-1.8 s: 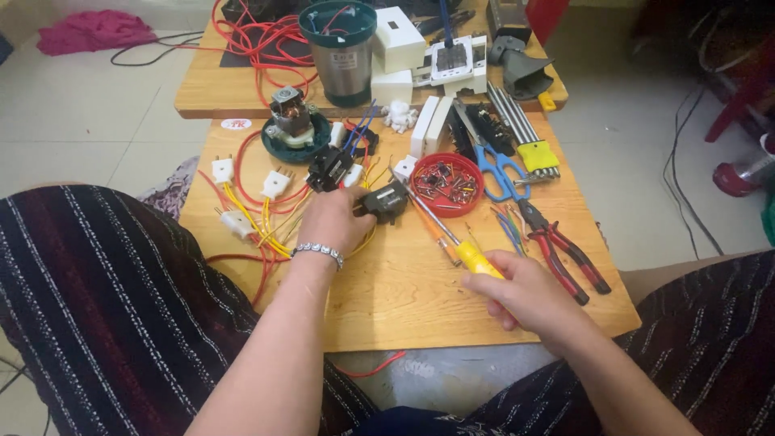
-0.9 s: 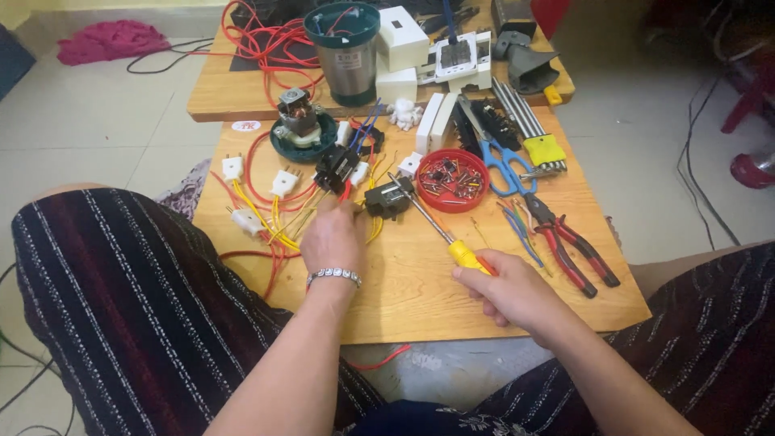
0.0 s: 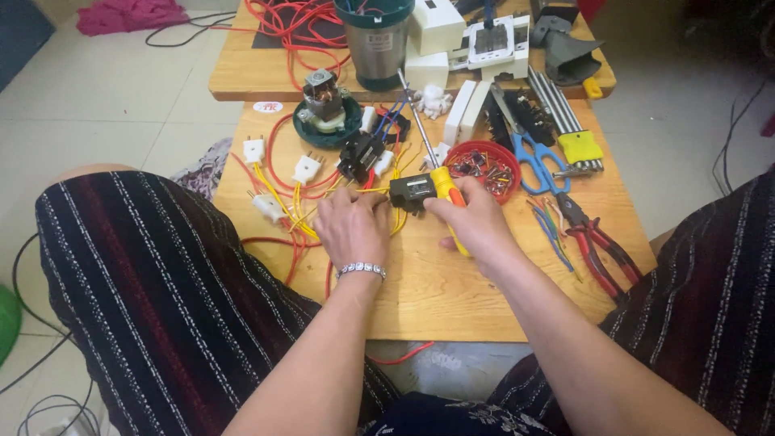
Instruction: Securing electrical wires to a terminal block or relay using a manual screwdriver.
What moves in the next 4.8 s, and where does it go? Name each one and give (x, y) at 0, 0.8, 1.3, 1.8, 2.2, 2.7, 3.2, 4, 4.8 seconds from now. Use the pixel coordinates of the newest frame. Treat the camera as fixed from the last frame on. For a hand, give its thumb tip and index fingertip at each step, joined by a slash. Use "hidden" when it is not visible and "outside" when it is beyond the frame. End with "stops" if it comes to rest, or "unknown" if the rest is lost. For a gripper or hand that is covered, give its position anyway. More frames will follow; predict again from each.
yellow and red screwdriver: (440, 173) (464, 155) (482, 155) (509, 153) (514, 156) (498, 158) (496, 157) (488, 160) (484, 160)
black terminal block: (413, 191) (436, 187) (445, 189) (456, 175) (459, 170) (446, 175) (443, 177) (437, 181) (434, 180)
short green-yellow wire: hidden hidden hidden (411, 195) (409, 185) (378, 183) (380, 186) (369, 186) (365, 189)
left hand: (383, 205)/(387, 203) (408, 205)/(413, 203) (419, 202)/(420, 199) (423, 202)/(415, 195) (416, 191)/(405, 169) (388, 171)/(398, 175) (396, 176)/(403, 174) (399, 183)/(404, 174) (394, 175)/(405, 178)
right hand: (426, 203)/(440, 193) (448, 183)/(460, 173) (458, 172)/(474, 171) (473, 166)/(492, 164) (479, 165)/(497, 164) (464, 175)/(485, 169) (458, 177)/(481, 167) (454, 183)/(471, 168) (450, 183)/(468, 169)

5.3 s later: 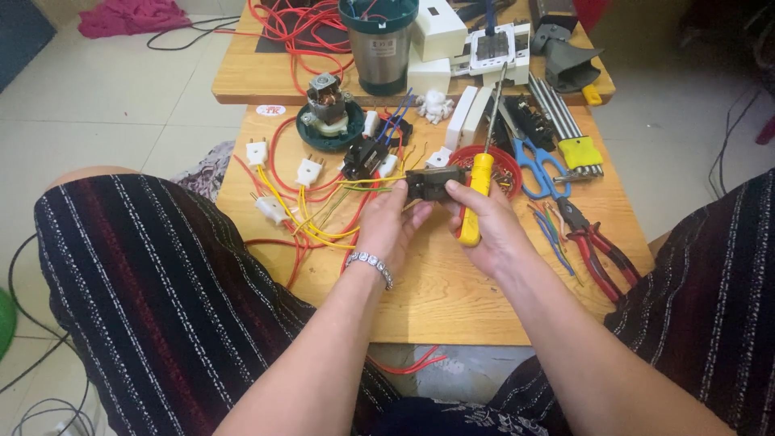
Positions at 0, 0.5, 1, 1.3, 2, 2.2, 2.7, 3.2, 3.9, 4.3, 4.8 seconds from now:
yellow and red screwdriver: (483, 161) (484, 162) (480, 163) (479, 163) (478, 163) (477, 161) (486, 161) (479, 266) (476, 271) (487, 265) (485, 267)
black terminal block: (435, 184) (435, 181) (432, 182) (431, 184) (430, 184) (430, 183) (410, 180) (400, 176) (405, 180) (409, 179) (411, 182)
short green-yellow wire: (372, 190) (372, 183) (364, 187) (362, 194) (363, 193) (362, 193) (350, 194) (342, 183) (349, 181) (353, 178) (359, 181)
left hand: (401, 180)/(410, 189) (403, 178)/(410, 191) (392, 171)/(406, 181) (396, 177)/(405, 186) (396, 180)/(406, 186) (397, 181)/(405, 184) (378, 184)/(383, 184) (368, 178)/(382, 182) (378, 180)/(391, 185) (381, 178)/(394, 185) (386, 182)/(398, 192)
right hand: (449, 183)/(467, 170) (448, 181)/(465, 170) (442, 181)/(459, 171) (442, 183)/(460, 172) (442, 182)/(457, 172) (444, 184)/(459, 173) (447, 182)/(466, 176) (493, 304)/(493, 270) (485, 301)/(488, 274) (499, 286)/(500, 254) (516, 271)/(494, 271)

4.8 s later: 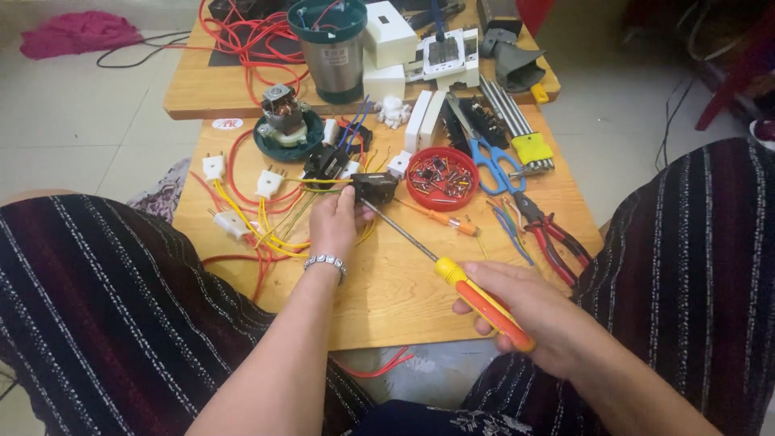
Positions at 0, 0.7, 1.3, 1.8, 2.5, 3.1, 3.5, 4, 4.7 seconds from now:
right hand: (473, 269)/(456, 271) (463, 292)/(447, 286) (460, 294)/(447, 283) (454, 309)/(462, 284) (448, 304)/(456, 283) (448, 313)/(449, 275) (463, 284)/(448, 287) (457, 292)/(448, 281) (456, 288)/(442, 297)

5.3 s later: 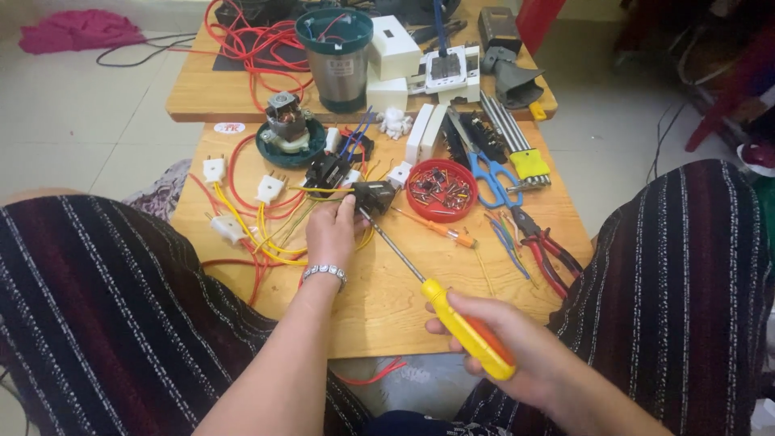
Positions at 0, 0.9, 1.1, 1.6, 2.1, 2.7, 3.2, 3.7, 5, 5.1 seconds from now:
yellow and red screwdriver: (431, 289) (435, 286) (432, 287) (431, 288) (431, 287) (434, 291) (434, 291) (438, 292) (428, 243) (407, 237)
black terminal block: (374, 196) (373, 196) (371, 194) (373, 198) (368, 193) (372, 197) (375, 198) (376, 199) (344, 182) (345, 186)
short green-yellow wire: (323, 200) (323, 198) (320, 196) (322, 196) (315, 193) (320, 190) (324, 193) (325, 198) (284, 169) (285, 164)
left hand: (349, 200)/(362, 218) (350, 199)/(360, 213) (348, 198)/(358, 211) (347, 200)/(357, 212) (341, 195)/(350, 201) (350, 198)/(352, 179) (353, 199)/(356, 193) (355, 202)/(360, 202) (315, 167)/(323, 177) (312, 167)/(322, 180)
right hand: (453, 299)/(431, 308) (459, 294)/(439, 305) (441, 326)/(439, 281) (438, 313)/(438, 285) (438, 309)/(431, 281) (438, 308)/(437, 281) (438, 324)/(443, 278) (441, 322)/(444, 279) (435, 274)/(444, 244) (410, 264)/(419, 240)

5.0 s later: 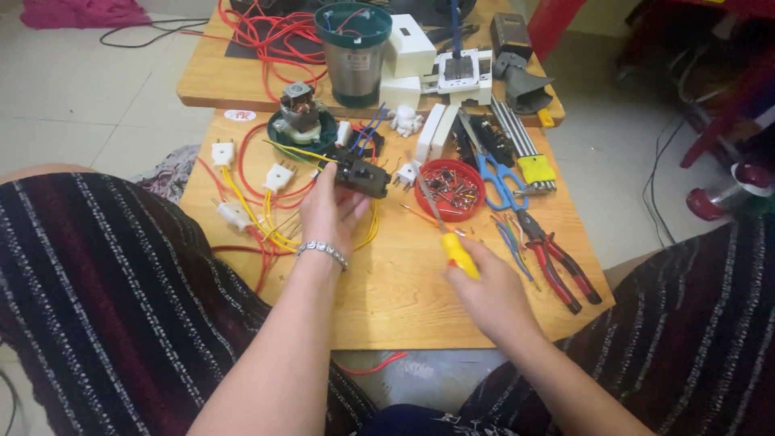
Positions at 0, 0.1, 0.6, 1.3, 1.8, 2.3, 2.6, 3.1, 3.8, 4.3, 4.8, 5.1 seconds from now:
yellow and red screwdriver: (448, 239) (422, 232) (393, 186) stops
black terminal block: (361, 174) (361, 178) (370, 193) (384, 222) (386, 224) (383, 227) (385, 226) (425, 209) (413, 225) (422, 210) (410, 198) (408, 201)
short green-yellow wire: (302, 157) (303, 153) (336, 148) (365, 161) (367, 162) (362, 163) (366, 162) (427, 164) (406, 182) (421, 172) (394, 158) (394, 159)
left hand: (334, 157)/(339, 168) (331, 157)/(338, 171) (345, 163)/(356, 182) (371, 181)/(367, 184) (376, 178)/(370, 179) (379, 178)/(373, 181) (376, 173)/(376, 180) (408, 200)/(401, 205) (373, 215)/(382, 196) (438, 224)/(412, 210) (427, 215)/(400, 201) (419, 208)/(399, 196)
right hand: (450, 271)/(458, 242) (424, 259)/(433, 237) (410, 203)/(413, 192) (390, 218)/(392, 209) (390, 220)/(395, 210) (387, 223)/(392, 214) (390, 222)/(393, 213) (434, 193)/(433, 206) (417, 213)/(424, 219) (429, 206)/(431, 214) (489, 261)/(490, 259) (507, 246)/(506, 259)

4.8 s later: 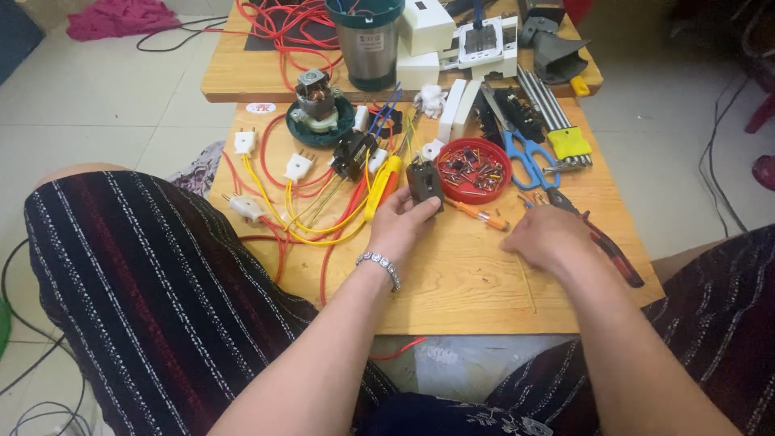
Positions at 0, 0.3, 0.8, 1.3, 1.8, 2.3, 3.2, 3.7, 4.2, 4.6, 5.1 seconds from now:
black terminal block: (424, 183) (421, 186) (434, 196) (431, 194) (423, 180) (421, 177) (427, 174) (425, 177) stops
orange tester screwdriver: (473, 212) (473, 212) (473, 212) (466, 213) (475, 216) (455, 217) (457, 239) (456, 227) (458, 214) (459, 211) (452, 214)
short yellow wire: (527, 281) (532, 261) (463, 278) (475, 291) stops
short green-yellow wire: (406, 143) (405, 143) (414, 159) (409, 156) (391, 137) (386, 130) (418, 122) (421, 123) (408, 122) stops
left hand: (442, 200)/(415, 187) (432, 192)/(413, 182) (424, 179)/(411, 180) (428, 187)/(418, 184) (431, 185)/(413, 172) (427, 184)/(410, 169) (440, 195)/(418, 160) (438, 198)/(415, 164) (437, 195)/(410, 166) stops
right hand: (510, 245)/(512, 243) (528, 228)/(528, 243) (449, 256)/(452, 258) (479, 219)/(481, 217) (502, 233)/(492, 237) (475, 232)/(471, 241) (460, 225)/(442, 238) (457, 239)/(456, 228) (461, 229)/(465, 214) (465, 230)/(461, 215) (469, 226)/(459, 218)

